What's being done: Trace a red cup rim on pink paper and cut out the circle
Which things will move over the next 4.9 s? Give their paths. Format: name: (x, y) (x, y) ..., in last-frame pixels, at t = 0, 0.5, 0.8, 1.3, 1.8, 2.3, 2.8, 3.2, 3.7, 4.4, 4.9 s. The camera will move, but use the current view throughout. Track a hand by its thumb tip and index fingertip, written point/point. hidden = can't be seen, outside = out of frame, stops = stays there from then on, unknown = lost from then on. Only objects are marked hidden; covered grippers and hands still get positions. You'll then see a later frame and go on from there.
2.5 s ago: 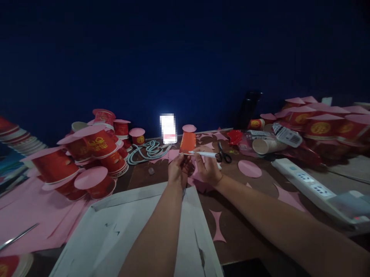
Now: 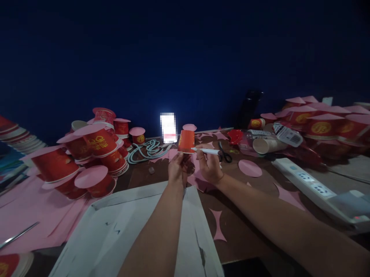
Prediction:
white marker pen: (206, 151) (206, 151) (206, 150) (207, 151) (206, 150) (206, 150) (206, 150) (205, 152) (199, 156) (199, 156) (203, 159)
right hand: (198, 152)/(195, 149) (198, 152)/(195, 149) (198, 153)/(196, 151) (199, 152)/(195, 150) (199, 152)/(196, 150) (198, 153)/(195, 150) (198, 152)/(195, 149) (197, 154)/(194, 151) (192, 158)/(191, 151) (195, 155)/(191, 151) (195, 158)/(191, 147)

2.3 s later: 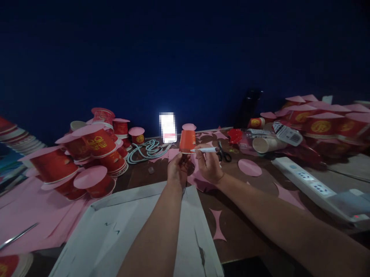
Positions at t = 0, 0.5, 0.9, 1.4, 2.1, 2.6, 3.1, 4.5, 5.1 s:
white marker pen: (205, 150) (206, 150) (204, 151) (198, 156) (199, 155) (202, 159) (202, 157) stops
right hand: (197, 152)/(194, 150) (198, 152)/(195, 149) (196, 153)/(193, 150) (191, 158)/(190, 151) (195, 154)/(190, 151) (195, 158)/(191, 147) (194, 157)/(189, 150) stops

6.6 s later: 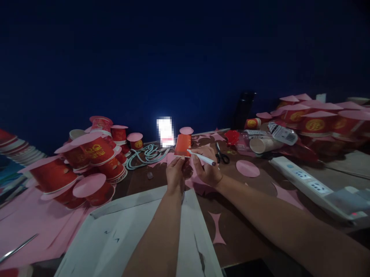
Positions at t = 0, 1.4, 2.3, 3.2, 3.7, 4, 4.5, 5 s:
left hand: (187, 157)/(185, 157) (191, 160)/(193, 163) (191, 161)/(192, 166) (188, 156)/(187, 157) (187, 156)/(185, 156) stops

